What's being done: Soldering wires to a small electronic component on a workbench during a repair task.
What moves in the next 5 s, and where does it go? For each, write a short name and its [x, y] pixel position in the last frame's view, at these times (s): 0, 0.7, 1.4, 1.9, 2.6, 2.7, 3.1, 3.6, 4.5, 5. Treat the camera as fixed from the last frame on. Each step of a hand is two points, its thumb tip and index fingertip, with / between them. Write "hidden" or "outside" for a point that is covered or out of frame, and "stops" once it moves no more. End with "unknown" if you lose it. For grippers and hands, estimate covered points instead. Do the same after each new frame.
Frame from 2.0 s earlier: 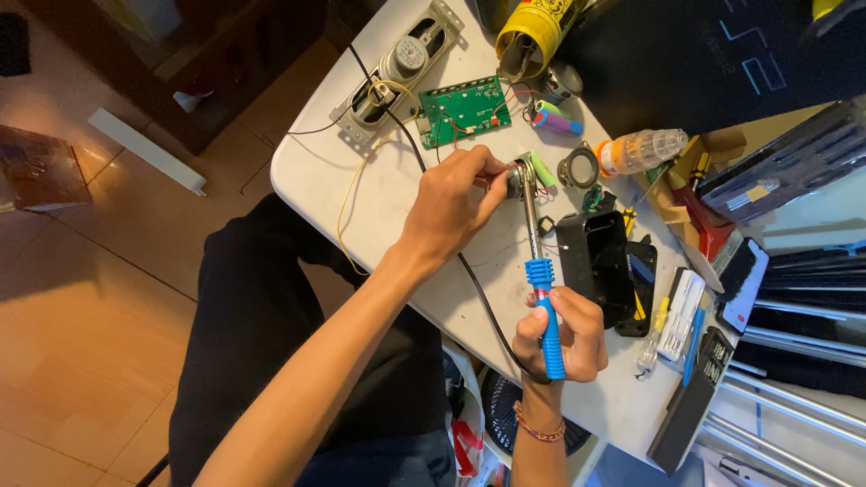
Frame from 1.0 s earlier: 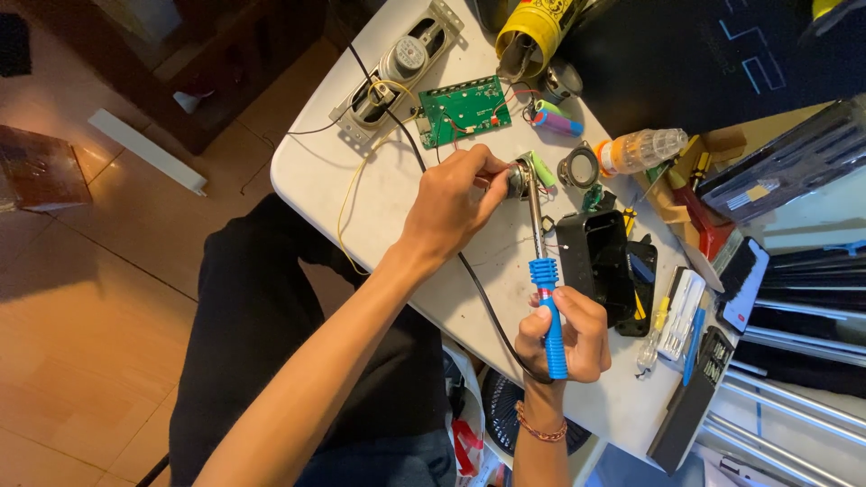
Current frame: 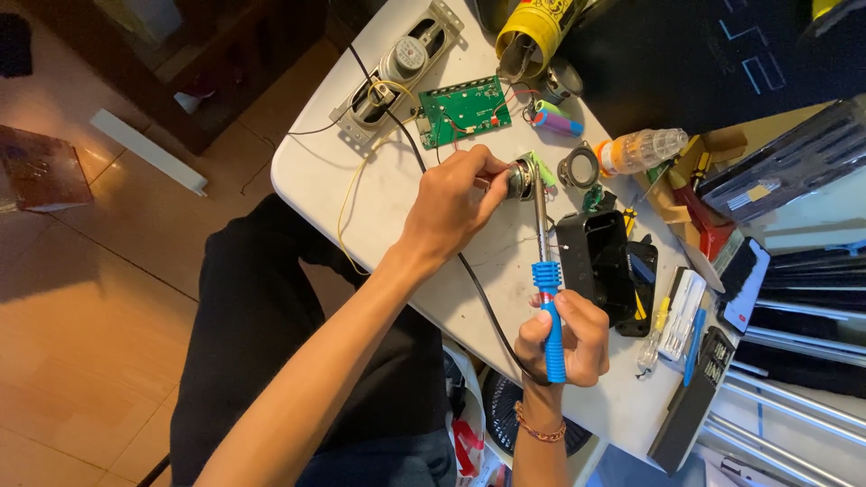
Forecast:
blue soldering iron: [547, 275] [597, 243] [593, 243] [589, 240] stops
right hand: [543, 309]/[560, 296] [542, 287]/[548, 267] [538, 276]/[541, 266] stops

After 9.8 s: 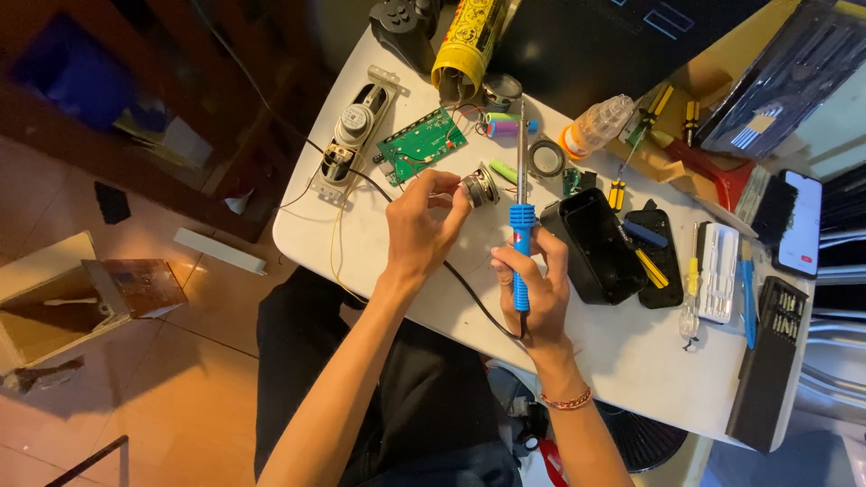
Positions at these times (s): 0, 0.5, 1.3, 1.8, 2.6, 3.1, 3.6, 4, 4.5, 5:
blue soldering iron: [521, 216] [522, 216] [524, 218] [508, 218] [513, 217] [514, 210] [505, 202] [502, 206] [499, 209] [492, 210]
thin black wire: hidden hidden [451, 205] [451, 207] [453, 211] [461, 217] [465, 228] [471, 236] stops
left hand: [465, 189]/[456, 180] [461, 189]/[460, 183] [416, 195]/[421, 176] [438, 210]/[454, 209] [443, 205]/[445, 210] [450, 214]/[451, 215] [456, 227]/[457, 225] [461, 238]/[460, 233] [461, 244]/[459, 241] [459, 244]/[457, 240]
right hand: [496, 262]/[492, 254] [496, 261]/[493, 253] [496, 264]/[496, 255] [486, 265]/[485, 253] [487, 263]/[487, 254] [481, 247]/[486, 252] [469, 236]/[477, 246] [479, 238]/[477, 249] [479, 241]/[472, 253] [476, 244]/[465, 250]

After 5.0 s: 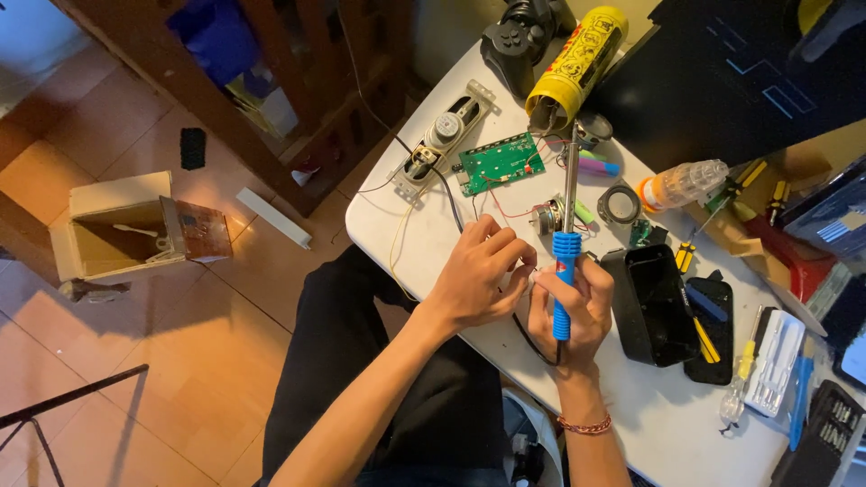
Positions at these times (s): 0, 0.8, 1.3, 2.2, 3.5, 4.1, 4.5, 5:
blue soldering iron: [567, 245] [560, 244] [603, 246] [623, 262] [651, 270] [611, 259] [591, 269] [590, 271]
thin black wire: [533, 268] [533, 268] [529, 245] [515, 225] stops
short piece of solder wire: hidden hidden hidden hidden hidden [544, 184] [516, 184] [516, 193]
left hand: [526, 270]/[526, 266] [526, 268]/[525, 266] [522, 245]/[530, 240] [555, 292]/[550, 281] [569, 282]/[564, 272] [524, 204]/[535, 182] [506, 196]/[503, 185] [510, 201]/[498, 186]
right hand: [541, 273]/[532, 277] [542, 273]/[529, 275] [563, 276]/[569, 277] [633, 314]/[618, 279] [646, 327]/[628, 282] [640, 306]/[622, 276] [622, 305]/[615, 280] [616, 306]/[612, 283]

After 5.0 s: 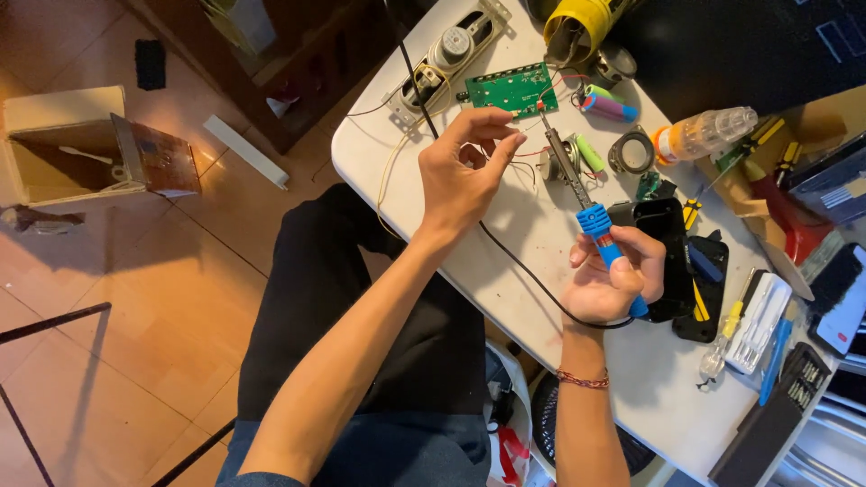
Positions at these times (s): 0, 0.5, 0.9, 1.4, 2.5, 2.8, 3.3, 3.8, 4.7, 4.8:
blue soldering iron: [594, 221] [593, 222] [593, 221] [591, 222] [589, 222] [588, 221] [586, 222] [596, 220] [610, 217] [612, 219]
left hand: [521, 133]/[510, 114] [519, 133]/[506, 120] [518, 132]/[504, 121] [519, 132]/[504, 121] [517, 132]/[502, 121] [517, 131]/[503, 121] [516, 130]/[502, 121] [516, 127]/[501, 122] [553, 174]/[545, 171] [554, 176]/[546, 172]
right hand: [617, 259]/[615, 234] [614, 263]/[614, 236] [614, 262]/[614, 237] [614, 261]/[613, 236] [615, 262]/[613, 236] [615, 261]/[613, 237] [614, 261]/[611, 235] [626, 258]/[618, 233] [656, 255]/[640, 230] [658, 258]/[641, 231]

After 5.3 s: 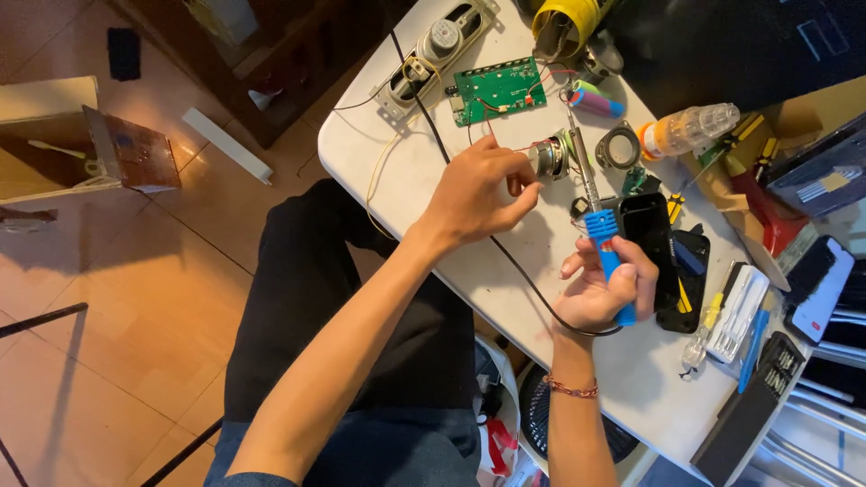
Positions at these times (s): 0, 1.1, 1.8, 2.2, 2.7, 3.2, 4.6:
blue soldering iron: [601, 223] [595, 233] [598, 233] [599, 234] [607, 224] [600, 207] [609, 208]
thin black wire: hidden hidden [522, 178] [522, 177] [543, 192] [552, 206] [543, 187]
left hand: [539, 185]/[530, 192] [508, 178]/[511, 177] [489, 172]/[513, 176] [489, 183]/[523, 177] [531, 185]/[535, 185] [545, 199]/[545, 203] [537, 182]/[541, 183]
right hand: [634, 268]/[621, 244] [622, 277]/[609, 250] [626, 278]/[611, 249] [622, 280]/[607, 252] [617, 270]/[599, 243] [550, 221]/[569, 243] [558, 232]/[578, 240]

